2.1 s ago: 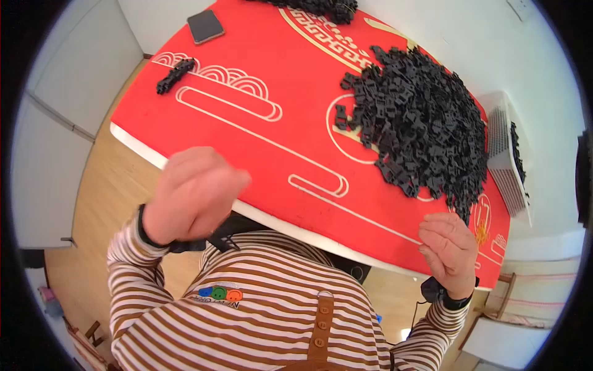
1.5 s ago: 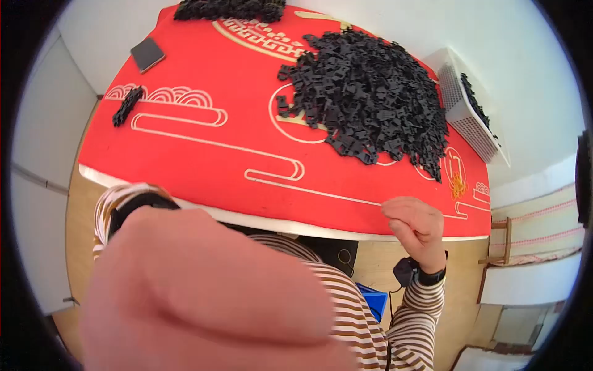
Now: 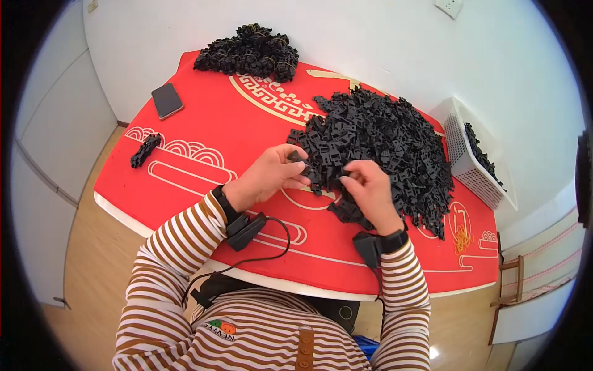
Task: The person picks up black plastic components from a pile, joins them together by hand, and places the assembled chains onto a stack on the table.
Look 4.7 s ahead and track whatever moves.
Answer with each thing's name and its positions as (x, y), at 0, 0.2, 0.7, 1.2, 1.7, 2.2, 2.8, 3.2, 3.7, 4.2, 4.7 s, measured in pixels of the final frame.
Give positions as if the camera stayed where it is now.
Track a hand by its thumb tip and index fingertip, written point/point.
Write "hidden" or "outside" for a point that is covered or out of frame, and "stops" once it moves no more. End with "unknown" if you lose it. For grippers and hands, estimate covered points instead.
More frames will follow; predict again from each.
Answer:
black plastic component: (297, 159) (308, 170) (316, 178) (322, 180) (318, 183) (320, 180) (318, 181) (317, 185) (317, 189) (320, 192) (321, 195)
black plastic component: (346, 173) (360, 175) (347, 183) (340, 191) (339, 191) (336, 194) (366, 178) (340, 193) (343, 195) (342, 198) (338, 202)
left hand: (302, 163)/(306, 158) (305, 169)/(313, 160) (314, 182)/(321, 174) (317, 189)/(326, 169) (316, 192)/(322, 183) (318, 186)/(319, 184) (318, 185)/(321, 184) (320, 192)/(323, 189) (320, 196)/(324, 192) (321, 201)/(328, 195) (320, 202)/(326, 197)
right hand: (346, 179)/(349, 170) (359, 179)/(363, 173) (351, 188)/(351, 175) (345, 192)/(345, 184) (346, 194)/(342, 187) (339, 195)/(341, 179) (360, 183)/(359, 176) (340, 199)/(336, 189) (339, 199)/(339, 189) (343, 201)/(346, 191) (343, 206)/(347, 198)

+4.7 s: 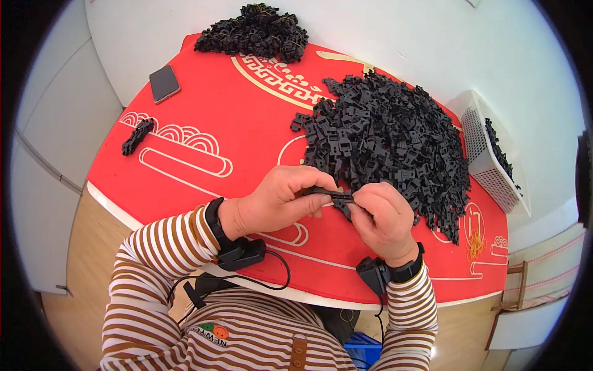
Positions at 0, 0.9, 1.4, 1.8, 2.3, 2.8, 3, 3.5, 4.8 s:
stack of joined black plastic pieces: (138, 136) (138, 136) (138, 136) (138, 136) (138, 136) (138, 133) (141, 132) (123, 146) (121, 150)
black plastic component: (326, 193) (320, 197) (327, 201) (325, 191) (114, 126) (125, 139) (130, 137) hidden hidden
black plastic component: (347, 201) (349, 202) (346, 206) (208, 153) (121, 117) (135, 127) (139, 125) hidden hidden
left hand: (324, 200)/(332, 194) (325, 207)/(331, 199) (322, 211)/(326, 198) (312, 194)/(311, 187) (113, 130)/(114, 129) (132, 141)/(123, 130) (138, 146)/(126, 123) (119, 160)/(110, 145) (163, 145)/(143, 117)
right hand: (352, 206)/(358, 198) (344, 205)/(345, 195) (338, 208)/(340, 198) (339, 207)/(337, 182) (361, 192)/(355, 184) (361, 194)/(357, 189) (362, 194)/(356, 188) (359, 194)/(355, 190) (355, 212)/(359, 201)

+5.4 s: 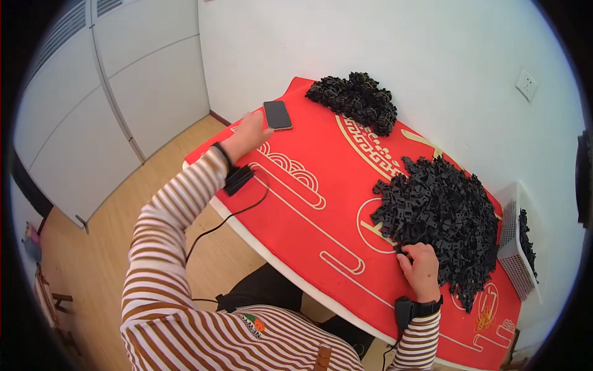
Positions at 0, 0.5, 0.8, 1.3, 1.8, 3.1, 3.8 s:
smartphone: (277, 115) (293, 106) (301, 103) (317, 109) (304, 103) (297, 107) (297, 107)
black plastic component: hidden hidden hidden hidden hidden (379, 185) (377, 217)
left hand: (270, 133)/(260, 115) (292, 120)/(290, 118) (297, 114)/(294, 114) (367, 184)/(371, 170) (319, 130)/(318, 119) (379, 195)/(381, 188) (378, 221)/(382, 214)
right hand: (403, 257)/(407, 252) (405, 256)/(408, 250) (404, 254)/(407, 248) (402, 260)/(410, 253) (404, 258)/(409, 252) (405, 259)/(411, 257) (394, 238)/(396, 237)

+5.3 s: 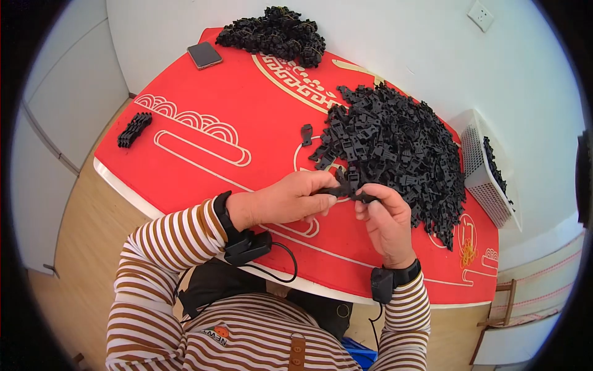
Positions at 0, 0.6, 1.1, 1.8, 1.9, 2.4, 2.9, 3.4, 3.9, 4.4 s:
black plastic component: (332, 191) (326, 201) (324, 203) (333, 205) (338, 205) (342, 210) (341, 215) (338, 217) (330, 204) (190, 138)
black plastic component: (366, 198) (351, 208) (347, 208) (358, 215) (357, 215) (355, 221) (354, 224) (357, 220) (359, 213) (205, 134)
left hand: (333, 199)/(337, 201) (336, 212)/(335, 216) (336, 216)/(337, 213) (337, 219)/(345, 205) (337, 222)/(343, 205) (335, 224)/(337, 209) (333, 236)/(335, 213) (333, 232)/(332, 217) (335, 213)/(336, 205) (187, 143)/(185, 138)
right hand: (369, 205)/(365, 187) (357, 218)/(359, 218) (356, 219)/(355, 220) (356, 218)/(362, 209) (356, 219)/(362, 210) (354, 224)/(359, 215) (354, 226)/(357, 206) (353, 221)/(354, 211) (354, 212)/(355, 205) (354, 216)/(354, 202)

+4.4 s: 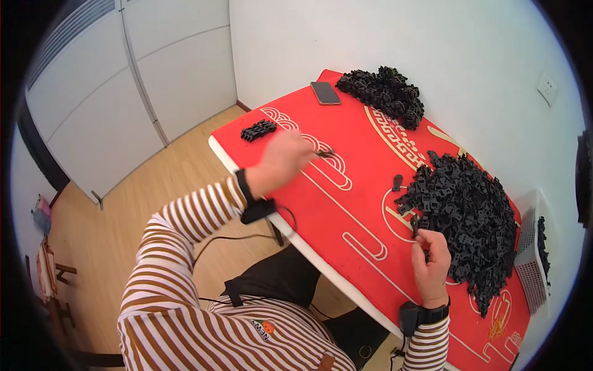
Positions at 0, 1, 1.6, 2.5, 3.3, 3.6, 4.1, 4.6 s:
black plastic component: hidden hidden (408, 203) (407, 186) (412, 215) (417, 221) (418, 221) (409, 224)
black plastic component: hidden hidden hidden hidden (436, 228) (439, 229) (433, 236) (427, 237)
left hand: (311, 155)/(311, 151) (350, 163)/(350, 157) (406, 203)/(410, 191) (407, 188)/(413, 177) (410, 215)/(416, 210) (409, 215)/(417, 213) (413, 218)/(422, 215) (404, 233)/(424, 213)
right hand: (418, 247)/(421, 235) (435, 242)/(435, 237) (439, 241)/(439, 236) (410, 207)/(409, 199) (437, 229)/(430, 220) (447, 229)/(437, 214) (427, 241)/(432, 233) (423, 242)/(426, 232)

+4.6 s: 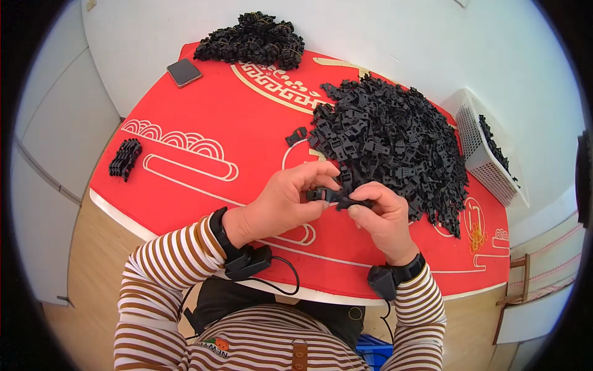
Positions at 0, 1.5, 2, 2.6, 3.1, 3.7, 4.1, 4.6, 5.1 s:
black plastic component: (323, 195) (329, 202) (332, 203) (330, 207) (325, 201) (321, 194) stops
black plastic component: (355, 203) (356, 212) (359, 213) (358, 216) (357, 206) (359, 198) (353, 204) stops
left hand: (323, 208)/(338, 174) (326, 212)/(333, 201) (329, 212)/(335, 201) (325, 214)/(331, 206) (330, 208)/(332, 196) (326, 202)/(326, 193) (327, 205)/(328, 195) stops
right hand: (352, 210)/(351, 198) (348, 215)/(359, 207) (350, 216)/(359, 209) (348, 219)/(359, 213) (350, 208)/(352, 202) (354, 207)/(353, 188) (347, 214)/(347, 194) (351, 214)/(352, 195) (359, 206)/(357, 207)

